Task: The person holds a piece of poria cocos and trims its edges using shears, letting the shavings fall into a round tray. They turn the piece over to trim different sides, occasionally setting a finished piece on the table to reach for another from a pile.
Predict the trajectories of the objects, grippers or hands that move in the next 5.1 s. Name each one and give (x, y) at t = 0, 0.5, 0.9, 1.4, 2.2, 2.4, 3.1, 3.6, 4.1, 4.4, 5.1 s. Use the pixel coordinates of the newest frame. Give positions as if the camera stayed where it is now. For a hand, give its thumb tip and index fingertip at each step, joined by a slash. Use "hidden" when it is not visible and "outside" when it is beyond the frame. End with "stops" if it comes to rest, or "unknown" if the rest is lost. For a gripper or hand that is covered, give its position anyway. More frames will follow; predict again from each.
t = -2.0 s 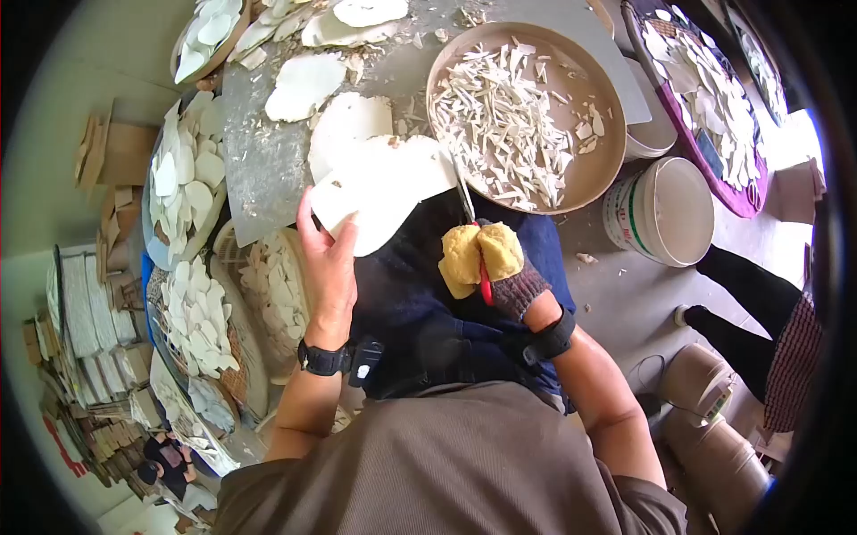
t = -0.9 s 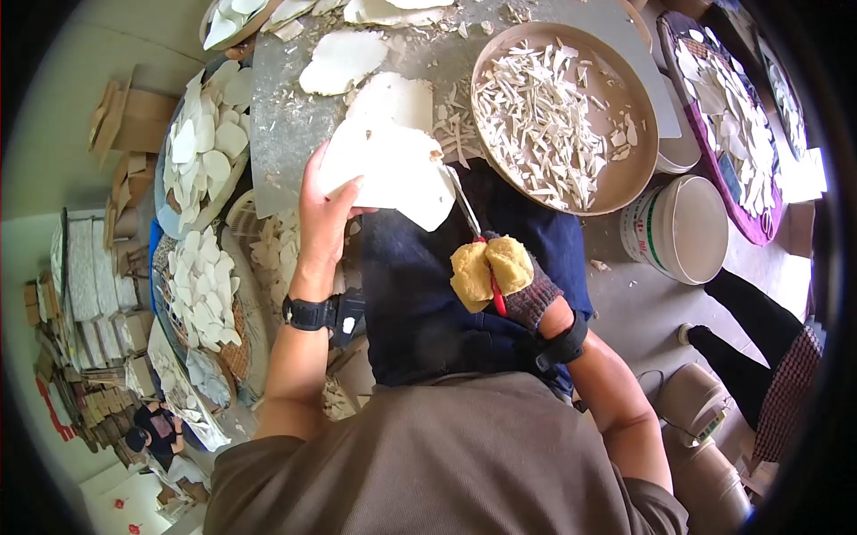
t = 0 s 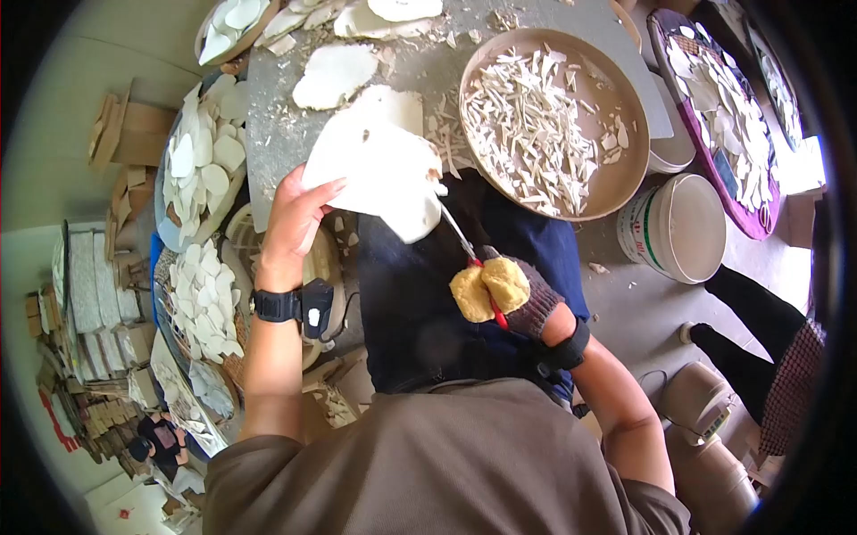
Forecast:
red-handled shears with yellow padding: (478, 267) (465, 243) (471, 252) (472, 234) (515, 235) (506, 244) (490, 251) (497, 245) (491, 250) (458, 268) (463, 276)
notched white poria slice: (378, 171) (370, 186) (370, 190) (396, 191) (445, 175) (431, 183) (402, 232) (397, 188) (153, 140) hidden hidden
large white poria slice: (391, 110) (391, 110) (391, 110) (391, 110) (391, 110) (391, 110) (391, 110) (391, 110) (391, 110) (368, 140) (282, 89)
left hand: (340, 184)/(341, 157) (339, 202)/(346, 212) (340, 199)/(346, 203) (363, 189)/(349, 163) (428, 164)/(407, 125) (419, 174)/(402, 132) (376, 198)/(391, 175) (344, 242)/(368, 226) (196, 170)/(199, 158) (366, 154)/(345, 153) (284, 110)/(291, 92)
right hand: (475, 289)/(468, 278) (487, 249)/(469, 243) (486, 264)/(469, 255) (461, 264)/(455, 249) (513, 250)/(494, 253) (492, 274)/(484, 261) (484, 281)/(482, 268) (490, 277)/(479, 261) (507, 256)/(487, 255) (464, 292)/(454, 279) (463, 292)/(447, 287)

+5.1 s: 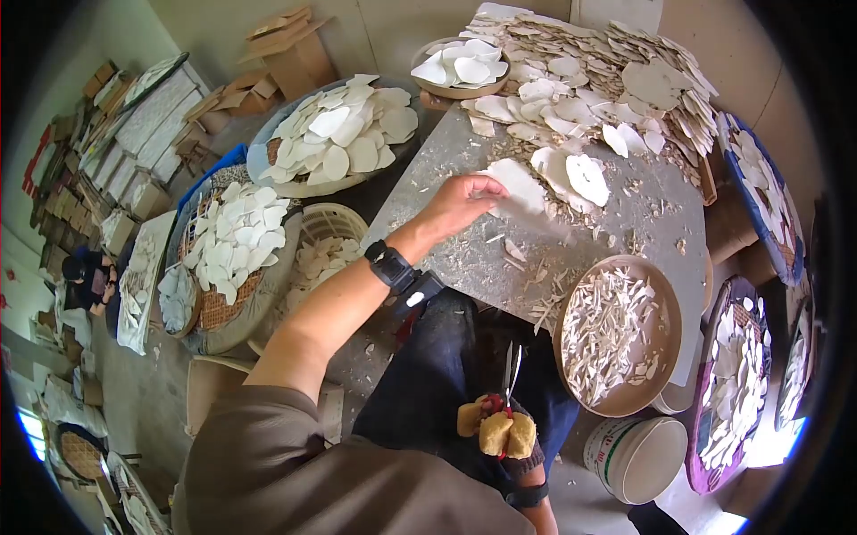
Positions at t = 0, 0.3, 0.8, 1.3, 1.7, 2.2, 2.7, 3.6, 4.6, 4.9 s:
red-handled shears with yellow padding: (506, 401) (503, 404) (518, 400) (538, 378) (543, 384) (536, 381) (527, 390) (526, 398) (534, 392) (532, 382)
large white poria slice: (516, 201) (488, 228) (501, 247) (525, 333) (516, 341) (514, 339) (505, 312) (522, 298) (517, 287) (512, 316)
left hand: (490, 204)/(504, 197) (456, 220)/(465, 226) (470, 269)/(471, 255) (481, 353)/(471, 301) (482, 358)/(466, 305) (478, 349)/(470, 294) (474, 304)/(472, 258) (476, 283)/(483, 280) (476, 276)/(481, 268) (480, 304)/(486, 279)
right hand: (498, 411)/(490, 401) (496, 414)/(490, 404) (517, 416)/(514, 402) (513, 389)/(520, 381) (520, 394)/(528, 388) (516, 390)/(516, 383) (503, 409)/(507, 399) (534, 410)/(527, 404) (530, 408)/(527, 398) (508, 399)/(513, 389)

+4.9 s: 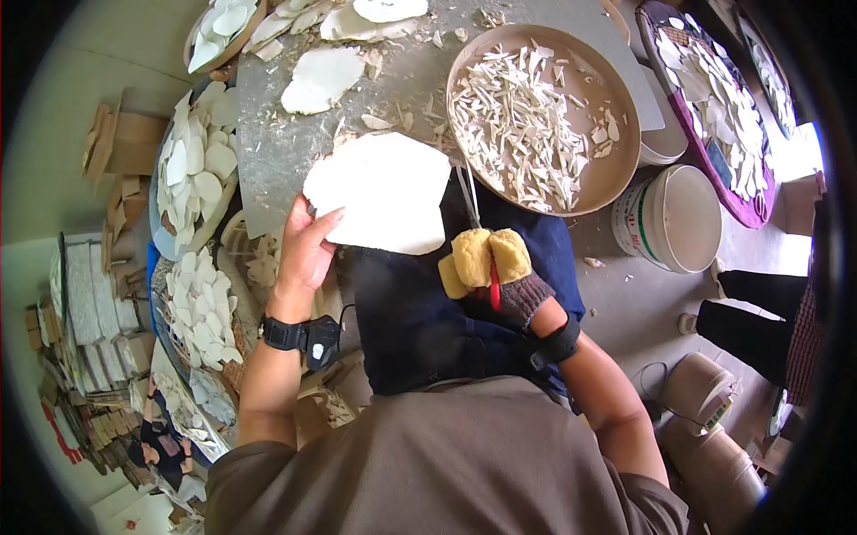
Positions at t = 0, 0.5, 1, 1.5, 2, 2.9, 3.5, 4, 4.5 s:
red-handled shears with yellow padding: (478, 231) (480, 232) (471, 240) (475, 232) (470, 236) (470, 224) (453, 225) (455, 212) (462, 210)
large white poria slice: (380, 191) (396, 208) (381, 187) (400, 192) (391, 189) (378, 192) (378, 194) (372, 195) (365, 198)
left hand: (339, 208)/(332, 179) (355, 219)/(346, 189) (377, 213)/(346, 186) (382, 220)/(343, 184) (372, 214)/(342, 177) (363, 224)/(337, 184) (358, 224)/(334, 181) (347, 222)/(334, 179) (340, 223)/(329, 174)
right hand: (467, 266)/(464, 252) (474, 258)/(468, 245) (459, 278)/(458, 261) (468, 253)/(461, 246) (458, 280)/(455, 260) (480, 236)/(463, 239) (444, 256)/(444, 246) (467, 246)/(459, 245) (463, 248)/(461, 244)

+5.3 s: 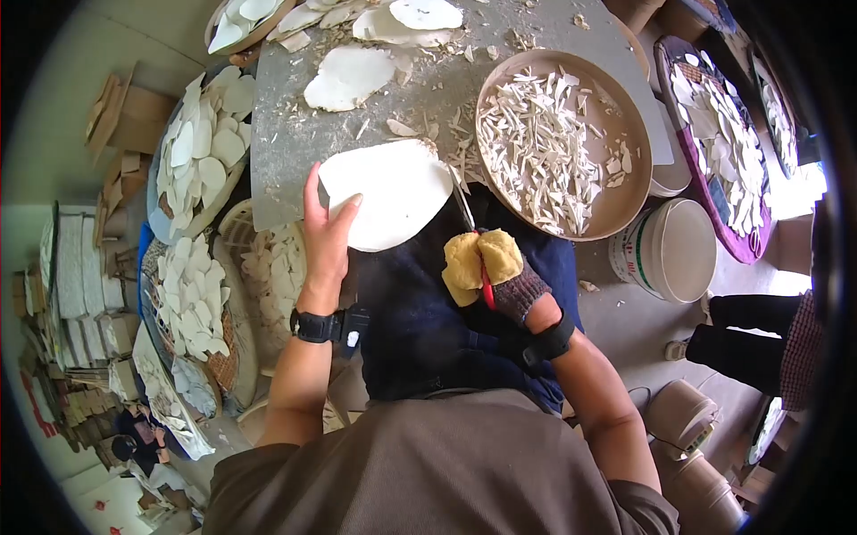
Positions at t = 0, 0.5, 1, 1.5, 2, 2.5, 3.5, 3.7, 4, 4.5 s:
red-handled shears with yellow padding: (475, 234) (478, 240) (479, 241) (479, 245) (477, 261) (459, 281) (491, 255) (485, 255) stops
large white poria slice: (387, 193) (388, 191) (402, 205) (395, 212) (182, 143) hidden hidden hidden hidden hidden
rounded white poria slice: (349, 78) (349, 78) (349, 78) (349, 78) (349, 78) (347, 74) (385, 155) (395, 175) (404, 189) (403, 184)
left hand: (358, 198)/(323, 163) (360, 190)/(332, 149) (375, 198)/(357, 153) (371, 202)/(364, 151) (187, 163)/(187, 155) (383, 67)/(350, 58) (334, 157)/(323, 135) (347, 176)/(337, 151) (375, 197)/(354, 158) (373, 189)/(361, 155)
right hand: (467, 266)/(466, 259) (470, 272)/(472, 265) (470, 273)/(473, 263) (472, 273)/(466, 262) (475, 289)/(470, 281) (466, 281)/(454, 279) (503, 270)/(488, 264) (471, 296)/(464, 277) (472, 296)/(466, 279) (479, 295)/(475, 275)

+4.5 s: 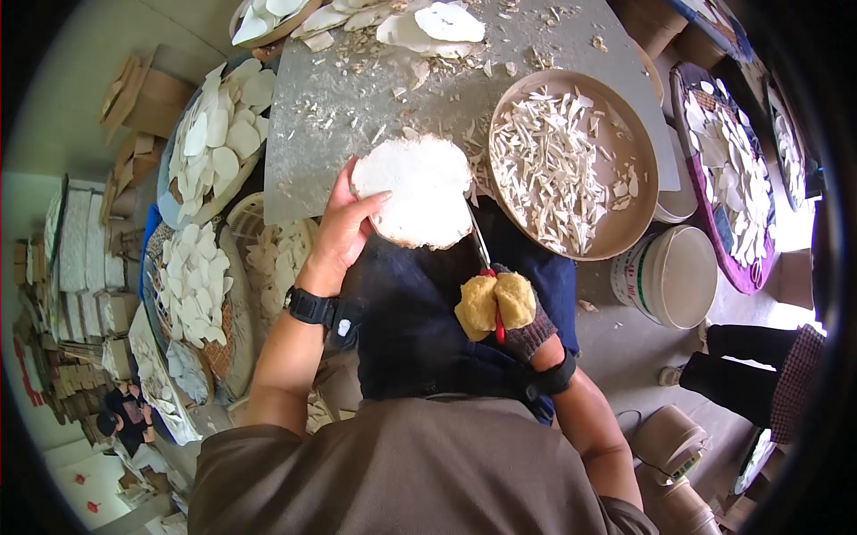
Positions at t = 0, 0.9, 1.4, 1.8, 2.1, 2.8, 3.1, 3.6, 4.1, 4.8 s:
red-handled shears with yellow padding: (489, 273) (486, 271) (489, 253) (496, 255) (490, 259) (481, 265) stops
rounded white poria slice: (414, 191) (402, 202) (420, 206) (433, 224) (420, 215) (412, 211) (416, 216) (418, 217) (421, 220) (423, 236)
left hand: (384, 195)/(375, 160) (380, 205)/(383, 200) (404, 224)/(394, 196) (411, 239)/(400, 206) (407, 232)/(377, 193) (400, 211)/(383, 173) (403, 214)/(394, 175) (405, 215)/(398, 176) (411, 217)/(406, 174) (414, 230)/(415, 185)
right hand: (479, 305)/(477, 286) (498, 282)/(484, 279) (480, 267)/(472, 266) (502, 262)/(491, 259) (477, 280)/(470, 275) (465, 305)/(465, 291) (467, 308)/(466, 290) (472, 294)/(464, 285) stops

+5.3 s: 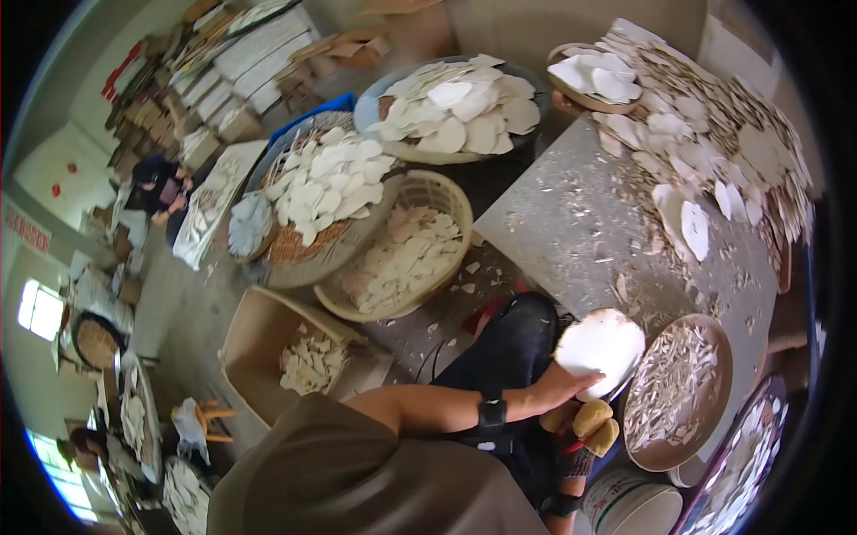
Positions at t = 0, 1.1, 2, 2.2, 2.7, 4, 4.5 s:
red-handled shears with yellow padding: (599, 407) (599, 409) (595, 407) (584, 407) (581, 410) (590, 418) (593, 401)
left hand: (601, 375)/(597, 349) (587, 382)/(597, 356) (587, 353)/(591, 325) (582, 340)/(583, 305) (587, 337)/(594, 304) (595, 315)/(609, 313) (579, 357)/(586, 341)
right hand: (571, 421)/(577, 412) (568, 416)/(578, 411) (584, 418)/(584, 410) (559, 420)/(566, 413) (557, 424)/(562, 415) (593, 439)/(587, 420) (576, 410)/(576, 400)

